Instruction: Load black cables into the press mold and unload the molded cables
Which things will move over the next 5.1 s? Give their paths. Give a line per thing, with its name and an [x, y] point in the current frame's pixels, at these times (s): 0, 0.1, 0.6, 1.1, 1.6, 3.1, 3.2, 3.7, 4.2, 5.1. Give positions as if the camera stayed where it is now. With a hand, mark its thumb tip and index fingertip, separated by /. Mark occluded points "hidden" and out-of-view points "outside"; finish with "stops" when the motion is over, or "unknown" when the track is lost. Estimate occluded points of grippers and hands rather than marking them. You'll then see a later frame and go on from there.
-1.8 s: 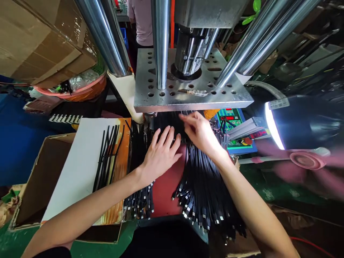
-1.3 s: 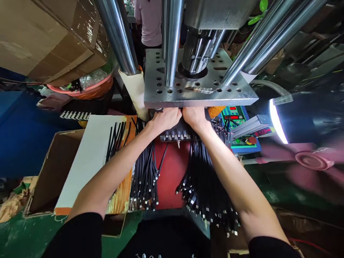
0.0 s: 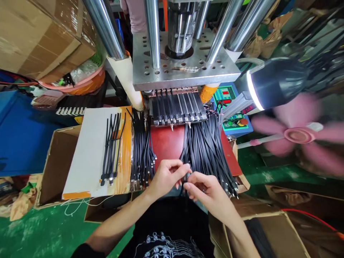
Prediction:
pair of flat black cables: [186, 185] [186, 168] [178, 169] [181, 162] [174, 148] [184, 105] [185, 105] [181, 111] [183, 104] [183, 104]
left hand: [193, 166]/[189, 177] [192, 180]/[183, 192] [187, 157]/[185, 160] [184, 155]/[181, 161] [175, 108]/[174, 116] [188, 129]/[189, 115] [191, 129]/[189, 114] [183, 93]/[180, 94] [147, 150]/[145, 157] [189, 187]/[179, 201]
right hand: [183, 182]/[187, 188] [181, 181]/[184, 185] [174, 175]/[175, 189] [180, 173]/[175, 173] [171, 169]/[181, 179] [189, 99]/[185, 99] [194, 108]/[184, 105] [186, 85]/[179, 85] [198, 158]/[202, 165] [181, 194]/[182, 193]

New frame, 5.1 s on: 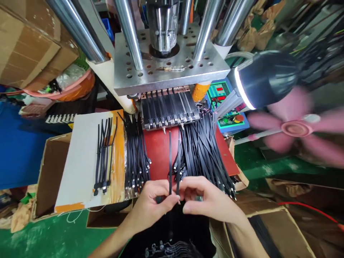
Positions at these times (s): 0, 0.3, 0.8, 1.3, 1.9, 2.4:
pair of flat black cables: [174, 183] [179, 175] [179, 167] [173, 156] [189, 106] [187, 105]
left hand: [181, 196]/[172, 211] [182, 192]/[177, 193] [192, 174]/[184, 181] [188, 130]/[176, 138] [183, 121]/[186, 109] [191, 130]/[191, 115]
right hand: [173, 205]/[175, 201] [171, 179]/[174, 191] [174, 177]/[174, 190] [167, 172]/[177, 184] [180, 99]/[191, 106] [185, 96]/[184, 96]

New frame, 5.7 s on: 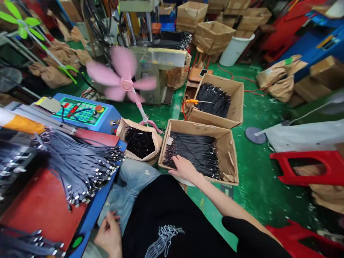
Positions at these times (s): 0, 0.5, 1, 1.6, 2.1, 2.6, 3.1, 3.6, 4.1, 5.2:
right hand: [169, 171]/[170, 162] [170, 171]/[172, 172] [175, 158]/[178, 151] [188, 169]/[182, 155] [186, 165]/[186, 153] [186, 167]/[184, 151] [185, 170]/[183, 153] [189, 161]/[187, 148] [183, 171]/[181, 159] [175, 165]/[177, 156]

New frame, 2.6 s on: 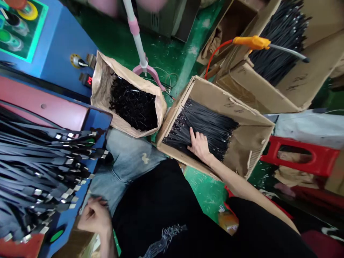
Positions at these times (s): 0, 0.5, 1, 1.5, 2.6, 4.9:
right hand: [188, 146]/[191, 128] [186, 148]/[189, 130] [194, 140]/[197, 124] [184, 150]/[185, 135] [178, 144]/[181, 132] unknown

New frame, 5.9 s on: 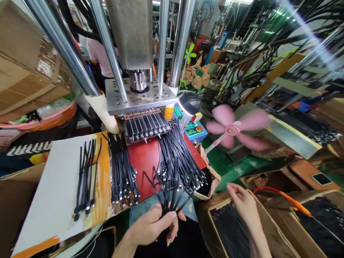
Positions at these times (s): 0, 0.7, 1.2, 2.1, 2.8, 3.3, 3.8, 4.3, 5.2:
bunch of molded black cables: [169, 199] [95, 168] [89, 174] stops
pair of flat black cables: hidden hidden hidden [156, 172] [155, 185] [141, 172] [131, 163] [129, 129] [126, 124]
left hand: [177, 211]/[185, 225] [80, 197]/[86, 187] [114, 220]/[120, 207] [139, 198]/[143, 205] [160, 209]/[166, 222] [147, 170]/[151, 173] [140, 158]/[144, 166] [130, 121]/[131, 121] [133, 145]/[137, 138]
right hand: [222, 180]/[221, 183] [79, 165]/[87, 166] [141, 196]/[142, 199] [155, 184]/[154, 186] [157, 194]/[157, 203] [151, 188]/[143, 189] [136, 178]/[145, 188] [133, 136]/[144, 142] [127, 126]/[137, 130]

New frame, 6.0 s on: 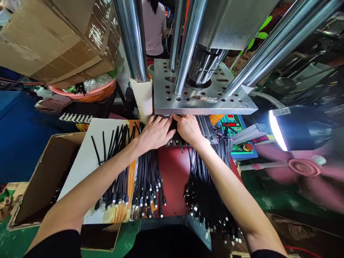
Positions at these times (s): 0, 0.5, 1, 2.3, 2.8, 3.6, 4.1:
pair of flat black cables: hidden hidden hidden [193, 209] [184, 206] [184, 130] [185, 129]
left hand: [174, 131]/[172, 120] [173, 113]/[171, 116] [153, 209]/[155, 194] [198, 208]/[201, 209] [209, 207]/[196, 204] [176, 136]/[182, 126] [184, 144]/[185, 139]
right hand: [180, 121]/[172, 115] [181, 120]/[173, 114] [167, 211]/[165, 211] [188, 217]/[181, 227] [182, 201]/[180, 211] [180, 124]/[187, 130] [181, 122]/[182, 120]

